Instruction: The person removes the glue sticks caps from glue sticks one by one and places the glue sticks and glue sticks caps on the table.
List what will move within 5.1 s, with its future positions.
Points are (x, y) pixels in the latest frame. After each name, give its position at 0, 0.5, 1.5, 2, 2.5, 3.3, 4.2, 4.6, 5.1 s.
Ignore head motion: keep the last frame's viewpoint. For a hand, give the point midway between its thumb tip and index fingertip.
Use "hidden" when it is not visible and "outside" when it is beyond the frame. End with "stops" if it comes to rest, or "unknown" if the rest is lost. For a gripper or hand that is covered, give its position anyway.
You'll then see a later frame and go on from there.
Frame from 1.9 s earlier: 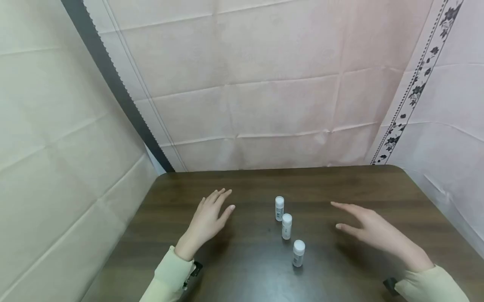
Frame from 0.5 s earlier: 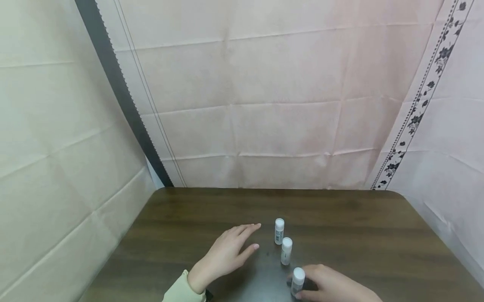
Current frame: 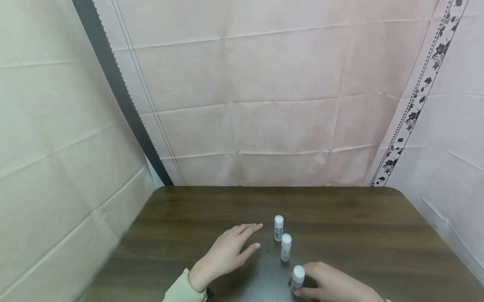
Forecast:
white glue stick: (297, 283) (298, 280) (302, 264) (301, 280) (303, 294) (300, 294) (299, 284) (299, 271) (297, 261)
clear glue stick cap: (299, 272) (301, 270) (304, 250) hidden hidden hidden hidden hidden hidden
left hand: (260, 235) (259, 237) (265, 220) (301, 254) (295, 264) (287, 267) (282, 267) (282, 250) (264, 220)
right hand: (292, 292) (292, 289) (296, 272) (296, 280) (300, 295) (295, 294) (292, 290) (294, 280) (296, 275)

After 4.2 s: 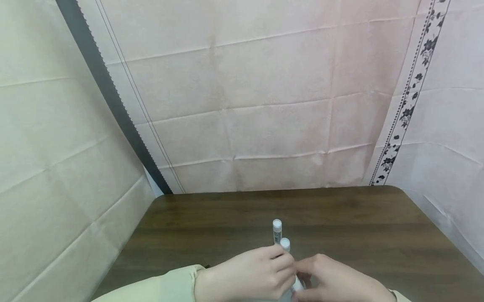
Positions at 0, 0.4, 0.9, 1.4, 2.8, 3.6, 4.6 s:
white glue stick: (297, 288) (296, 273) (294, 261) (307, 247) (327, 235) (329, 235) (379, 248)
clear glue stick cap: hidden hidden hidden (233, 207) (195, 243) (194, 253) (193, 253)
left hand: (279, 270) (278, 253) (258, 222) (234, 211) (196, 244) (194, 255) (192, 255)
right hand: (290, 294) (292, 283) (294, 278) (307, 263) (331, 251) (333, 250) (378, 254)

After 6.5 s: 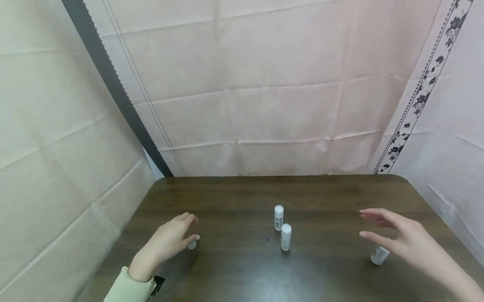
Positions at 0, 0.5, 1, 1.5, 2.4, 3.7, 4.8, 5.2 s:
white glue stick: (286, 239) (286, 239) (286, 239) (285, 240) (295, 210) (287, 238) (291, 240) (290, 231)
clear glue stick cap: (287, 229) (287, 229) (287, 229) (286, 230) (298, 197) hidden hidden hidden
left hand: (197, 231) (202, 230) (206, 232) (208, 234) (210, 236) (284, 210) (276, 217) (274, 216)
right hand: (359, 224) (304, 232) (284, 244) (282, 245) (291, 216) (282, 231) (283, 238) (282, 233)

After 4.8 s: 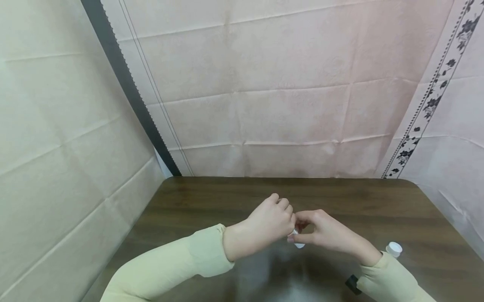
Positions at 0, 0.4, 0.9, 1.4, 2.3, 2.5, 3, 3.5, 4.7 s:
white glue stick: (296, 239) (295, 231) (290, 230) (290, 235) (299, 227) (304, 227) (319, 234) (320, 236) (323, 243)
clear glue stick cap: hidden hidden hidden hidden (180, 178) (173, 187) (165, 215) (169, 243) (168, 248)
left hand: (281, 216) (280, 215) (271, 210) (250, 186) (182, 180) (175, 187) (166, 215) (170, 245) (170, 247)
right hand: (289, 237) (288, 233) (287, 234) (290, 242) (299, 234) (302, 234) (317, 240) (317, 242) (319, 248)

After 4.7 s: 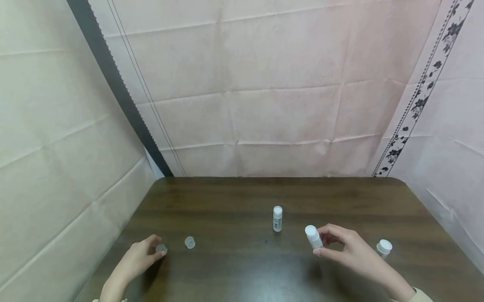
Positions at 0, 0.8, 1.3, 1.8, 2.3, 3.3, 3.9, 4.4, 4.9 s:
white glue stick: (315, 241) (322, 245) (334, 255) (345, 265) (353, 270) (385, 278) (393, 280) (395, 285) (395, 285)
left hand: (163, 248) (165, 246) (165, 248) (164, 249) (164, 249) (165, 250) (165, 250) (164, 250) (170, 239)
right hand: (312, 246) (319, 249) (330, 256) (339, 264) (349, 271) (382, 277) (389, 276) (401, 265) (369, 231)

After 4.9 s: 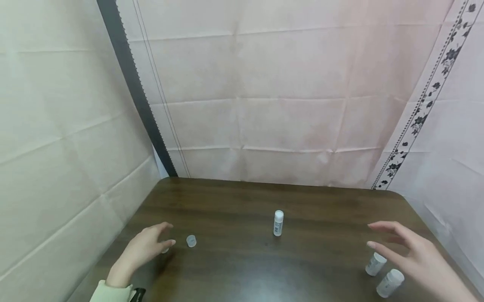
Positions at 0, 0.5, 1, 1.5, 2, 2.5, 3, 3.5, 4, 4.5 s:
white glue stick: (278, 225) (278, 225) (278, 225) (276, 226) (277, 225) (280, 219) (289, 182) (282, 189) (273, 203) (270, 213)
clear glue stick cap: (279, 215) (279, 215) (279, 215) (278, 215) (278, 216) (282, 208) (293, 170) (284, 176) (274, 189) (269, 198)
left hand: (173, 235) (203, 226) (228, 227) (237, 230) (238, 231) (239, 234) (241, 237) (242, 241) (247, 202) (269, 197)
right hand: (368, 236) (312, 226) (290, 219) (276, 221) (270, 226) (274, 220) (282, 185) (274, 192) (266, 207) (262, 217)

